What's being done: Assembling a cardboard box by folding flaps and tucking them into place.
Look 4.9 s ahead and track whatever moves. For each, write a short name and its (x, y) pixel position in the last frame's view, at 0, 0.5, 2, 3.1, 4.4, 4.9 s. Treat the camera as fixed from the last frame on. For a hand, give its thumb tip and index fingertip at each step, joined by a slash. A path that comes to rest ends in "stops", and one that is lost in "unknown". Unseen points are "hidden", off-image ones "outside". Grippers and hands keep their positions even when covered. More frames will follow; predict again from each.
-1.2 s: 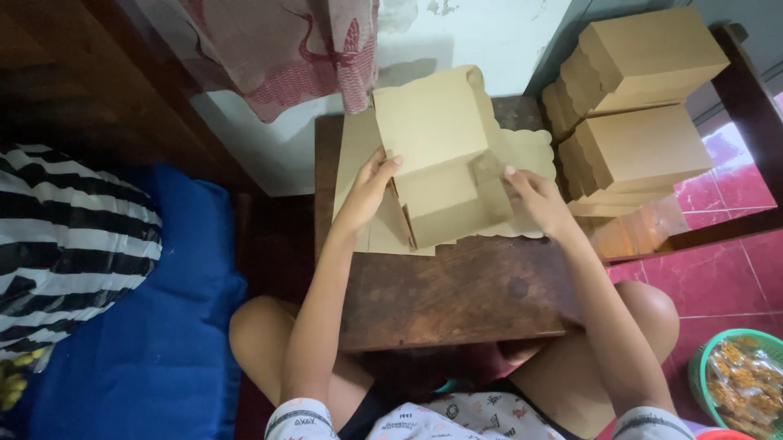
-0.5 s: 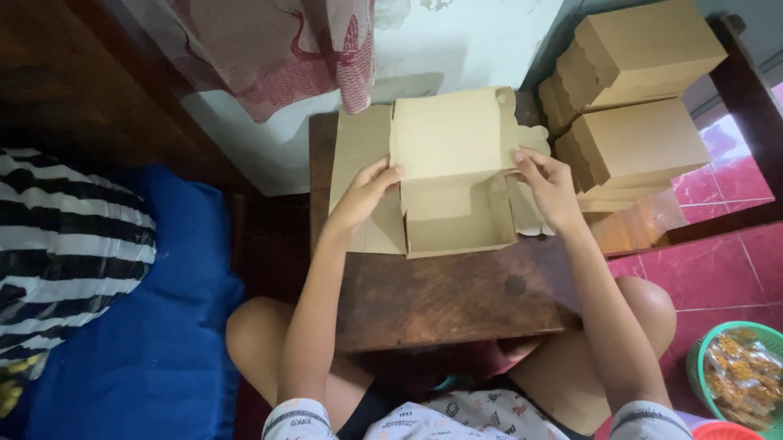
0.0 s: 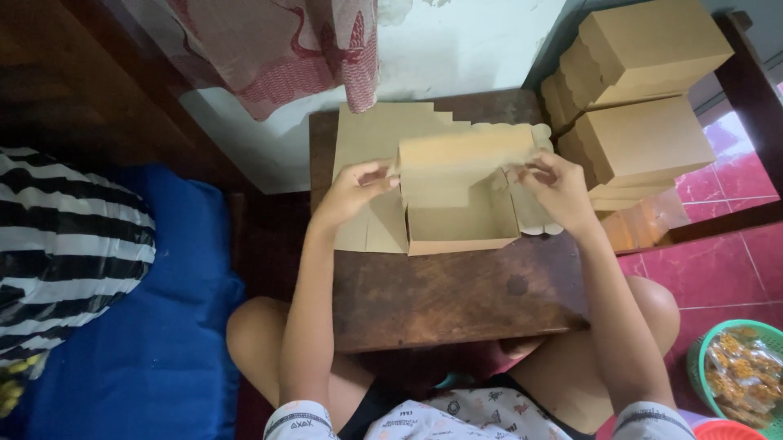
brown cardboard box with scalloped lid: (462, 193) (461, 211) (452, 170) (441, 161) (450, 159) (444, 161)
left hand: (402, 180)/(397, 161) (395, 202)/(409, 181) (420, 174)/(411, 153) (440, 225)/(378, 129) (439, 200)/(371, 126) (423, 177)/(371, 121)
right hand: (516, 172)/(518, 159) (526, 191)/(506, 164) (522, 180)/(509, 156) (452, 220)/(444, 197) (453, 215)/(442, 198) (450, 220)/(438, 206)

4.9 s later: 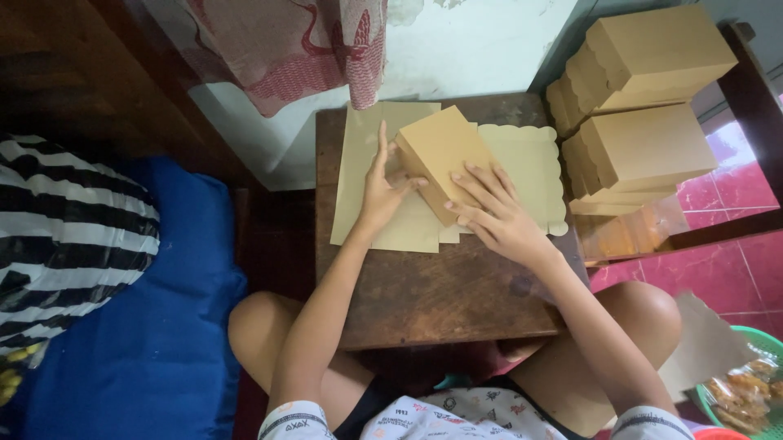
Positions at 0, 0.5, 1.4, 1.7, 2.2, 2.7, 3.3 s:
brown cardboard box with scalloped lid: (450, 163) (445, 161) (443, 164) (442, 164) (446, 161) (440, 157) (462, 138)
left hand: (429, 178)/(378, 121) (423, 171)/(373, 118) (399, 153)/(386, 146) (398, 155)/(386, 159) (401, 158)/(388, 143) (411, 153)/(391, 131) (430, 174)/(398, 122)
right hand: (455, 221)/(444, 207) (454, 223)/(441, 210) (454, 226)/(443, 209) (456, 224)/(442, 217) (451, 222)/(444, 215) (446, 229)/(439, 203) (511, 178)/(528, 139)

